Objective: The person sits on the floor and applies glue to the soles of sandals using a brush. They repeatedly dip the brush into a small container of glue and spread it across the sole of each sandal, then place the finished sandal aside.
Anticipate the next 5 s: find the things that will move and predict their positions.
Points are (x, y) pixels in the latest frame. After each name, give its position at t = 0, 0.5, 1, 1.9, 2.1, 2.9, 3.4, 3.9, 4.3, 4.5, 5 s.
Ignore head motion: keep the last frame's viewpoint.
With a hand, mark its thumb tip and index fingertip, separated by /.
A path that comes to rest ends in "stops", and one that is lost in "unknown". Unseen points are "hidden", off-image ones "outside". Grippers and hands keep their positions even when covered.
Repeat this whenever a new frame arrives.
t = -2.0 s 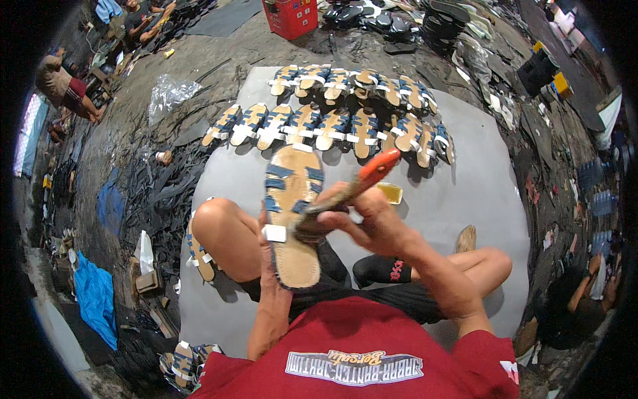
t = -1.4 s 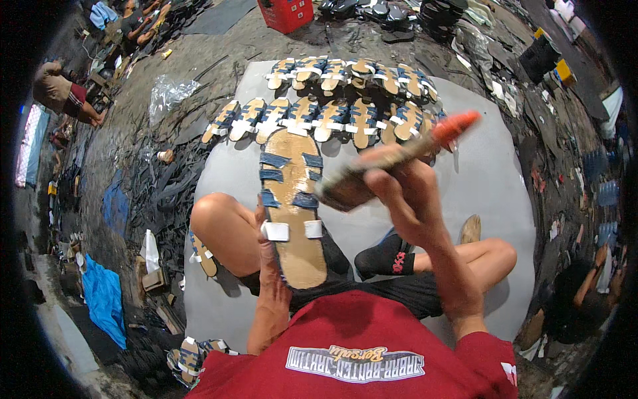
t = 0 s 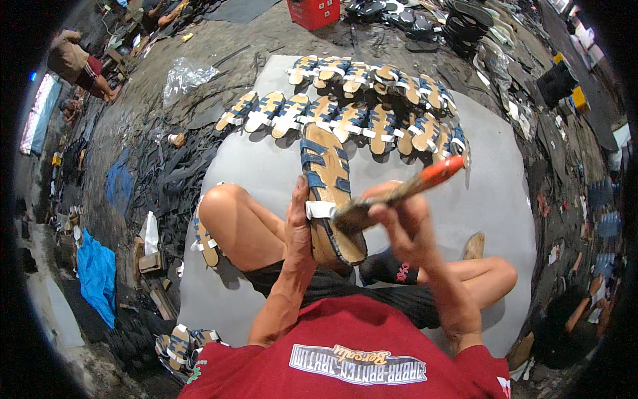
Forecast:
brush with orange-tipped handle: (394, 198) (370, 282) (362, 212) (373, 197) (408, 169) (371, 150) (441, 188) (423, 205) stops
sandal with blue and white straps: (330, 192) (307, 175) (331, 193) (338, 206) (335, 207) (336, 224) (295, 204) (294, 206) (300, 207) (303, 206) (309, 188)
brown wooden shoe last: (325, 249) (304, 218) (315, 243) (320, 252) (316, 253) hidden hidden hidden hidden hidden (317, 225)
left hand: (295, 179)/(325, 174) (275, 166)/(304, 158) (299, 180)/(328, 181) (312, 191)/(334, 191) (311, 189)/(331, 190) (301, 200)/(329, 195) (267, 212)/(309, 196) (267, 209)/(302, 197) (270, 211)/(304, 196) (272, 212)/(306, 196) (280, 196)/(304, 183)
right hand: (377, 213)/(370, 200) (347, 275)/(333, 257) (342, 206)/(342, 188) (352, 199)/(349, 183) (368, 191)/(362, 177) (354, 169)/(352, 156) (445, 182)/(439, 184) (425, 198)/(420, 201) (423, 196)/(417, 200) (422, 198)/(418, 202) (360, 239)/(365, 213)

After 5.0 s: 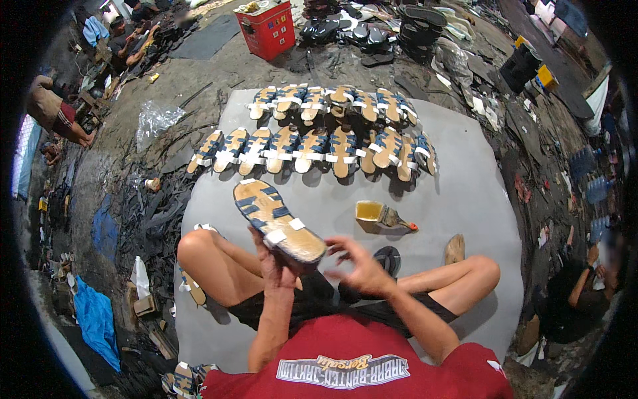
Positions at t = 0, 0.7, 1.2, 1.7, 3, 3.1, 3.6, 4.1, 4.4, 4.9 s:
sandal with blue and white straps: (277, 221) (302, 198) (299, 118) (305, 115) (299, 97) stops
sandal with blue and white straps: hidden hidden hidden hidden (193, 262) (178, 262) (156, 239) (216, 237) (212, 236) (212, 232)
brown wooden shoe last: (289, 255) (347, 234) (368, 253) (369, 251) (357, 226) (355, 232) (247, 268) (256, 264) (248, 255) (251, 259)
left hand: (250, 233)/(272, 217) (273, 196)/(285, 186) (283, 106)/(287, 102) (291, 96)/(290, 99) (205, 263)/(181, 257) (190, 264)/(170, 257) (150, 256)/(166, 214) (209, 254)/(250, 229) (212, 249)/(230, 231) (220, 241)/(231, 222)
right hand: (332, 264)/(334, 238) (364, 242)/(364, 222) (384, 259)/(387, 251) (384, 259)/(389, 254) (377, 234)/(359, 227) (368, 243)/(361, 228) (287, 298)/(275, 256) (255, 270)/(258, 243) (250, 265)/(233, 230) (230, 243)/(225, 220)

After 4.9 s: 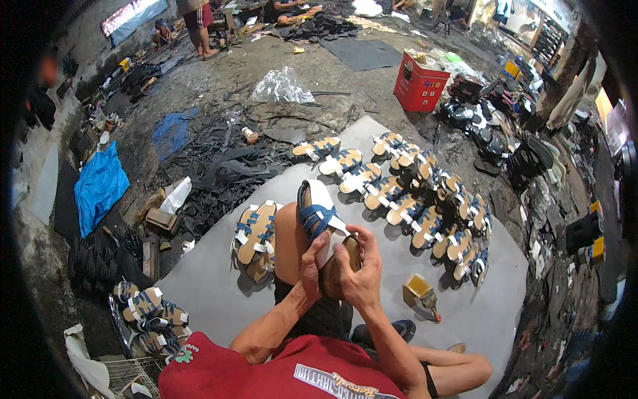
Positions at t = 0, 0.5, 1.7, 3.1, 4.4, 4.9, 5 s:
brush with orange-tipped handle: (431, 304) (431, 304) (429, 306) (444, 309) (435, 302) (482, 273) (479, 282)
sandal with blue and white straps: (321, 221) (331, 227) (352, 297) (409, 278) (362, 277) (401, 296) (400, 292)
brown wooden shoe last: (339, 264) (339, 277) hidden (400, 304) hidden hidden hidden
left hand: (319, 232)/(336, 224) (337, 242)/(354, 240) (345, 264)/(376, 283) (403, 254)/(421, 264) (347, 246)/(376, 260) (385, 267)/(402, 280) (386, 276)/(402, 278)
right hand: (339, 243)/(347, 222) (351, 255)/(354, 242) (432, 298)/(427, 298) (448, 307)/(439, 302) (434, 298)/(429, 304) (459, 274)/(461, 267) (450, 279)/(455, 275)

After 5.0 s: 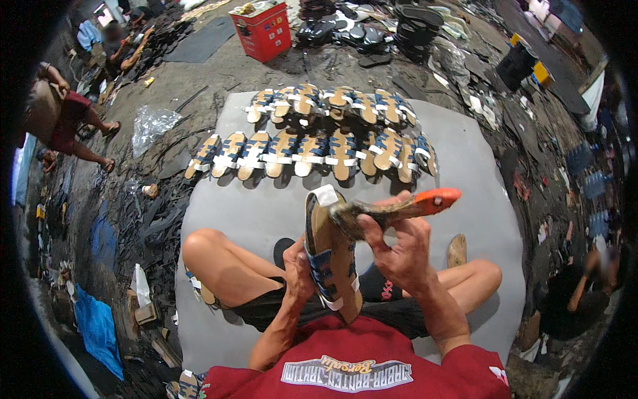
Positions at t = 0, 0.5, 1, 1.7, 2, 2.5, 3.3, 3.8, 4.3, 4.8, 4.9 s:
brush with orange-tipped handle: (394, 209) (399, 213) (390, 181) (379, 167) (335, 215) (353, 200) (394, 193) (393, 207) (399, 211) (413, 190) (413, 185)
sandal with blue and white straps: (332, 254) (333, 258) (318, 257) (313, 262) (325, 275) (324, 276) (297, 255) (275, 250) (285, 250) (306, 253) (314, 252)
left hand: (299, 254)/(329, 236) (307, 274)/(325, 233) (280, 264)/(317, 235) (264, 254)/(300, 236) (302, 240)/(327, 235) (297, 230)/(329, 228) (265, 239)/(305, 231) (249, 256)/(278, 236) (254, 250)/(292, 234) (273, 242)/(316, 240) (280, 241)/(321, 239)
right hand: (363, 220)/(369, 210) (357, 225)/(361, 216) (359, 192)/(362, 191) (348, 188)/(357, 177) (325, 233)/(320, 216) (337, 229)/(333, 216) (388, 201)/(390, 196) (389, 213)/(389, 208) (393, 216)/(395, 215) (416, 183)/(399, 188) (407, 185)/(392, 187)

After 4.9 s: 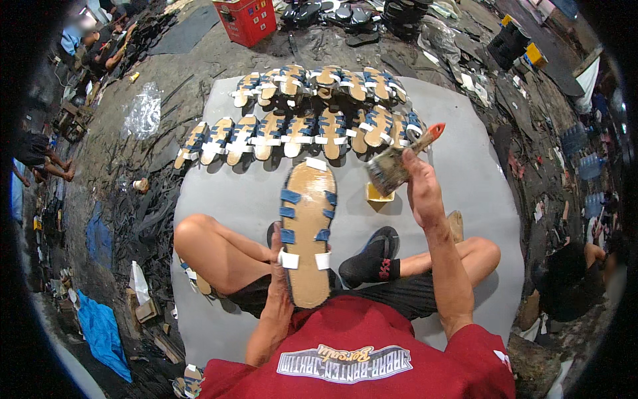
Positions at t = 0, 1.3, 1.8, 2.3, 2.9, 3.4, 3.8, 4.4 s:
brush with orange-tipped handle: (406, 160) (380, 154) (352, 168) (358, 158) (351, 189) (364, 180) (358, 194) (331, 215)
sandal with blue and white straps: (307, 232) (291, 237) (282, 242) (280, 236) (273, 229) (289, 227) (275, 224) (272, 224)
left hand: (271, 223)/(314, 218) (263, 235)/(301, 224) (263, 243)/(294, 231) (246, 236)/(284, 223) (246, 225)/(281, 213) (258, 223)/(289, 211) (248, 217)/(275, 207) (238, 223)/(267, 208)
right hand: (400, 159)/(384, 162) (347, 186)/(347, 173) (339, 193)/(345, 183) (327, 199)/(326, 182) (334, 209)/(332, 199) (320, 211)/(314, 199) (318, 230)/(310, 216) (312, 228)/(302, 214)

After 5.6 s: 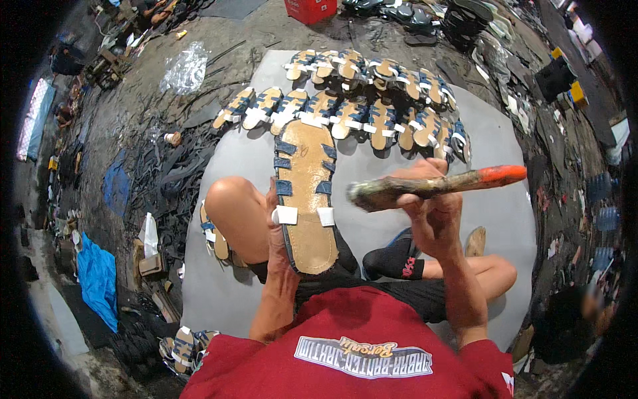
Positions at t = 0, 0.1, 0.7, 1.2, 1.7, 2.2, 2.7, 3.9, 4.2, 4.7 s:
brush with orange-tipped handle: (437, 186) (390, 177) (375, 274) (397, 206) (387, 182) (418, 148) (454, 148) (441, 204) (436, 201) (448, 198)
sandal with blue and white straps: (305, 196) (310, 193) (271, 160) (309, 175) (351, 199) (348, 202) (337, 188) (312, 205) (319, 204) (331, 186)
brown wooden shoe last: hidden hidden (292, 209) (319, 231) (332, 250) (331, 244) (331, 238) hidden hidden (342, 226)
left hand: (272, 193)/(301, 179) (276, 187)/(299, 173) (244, 183)/(244, 162) (291, 185)/(295, 160) (315, 185)/(344, 182) (320, 188)/(350, 185) (322, 176)/(324, 159) (285, 200)/(306, 188) (291, 198)/(312, 187) (303, 191)/(326, 182)
right hand: (379, 200)/(376, 186) (357, 199)/(354, 188) (353, 263)/(349, 251) (351, 228)/(345, 204) (356, 203)/(355, 182) (379, 155)/(381, 144) (450, 146)/(432, 146) (444, 197)/(439, 204) (439, 195)/(431, 203) (371, 244)/(378, 215)

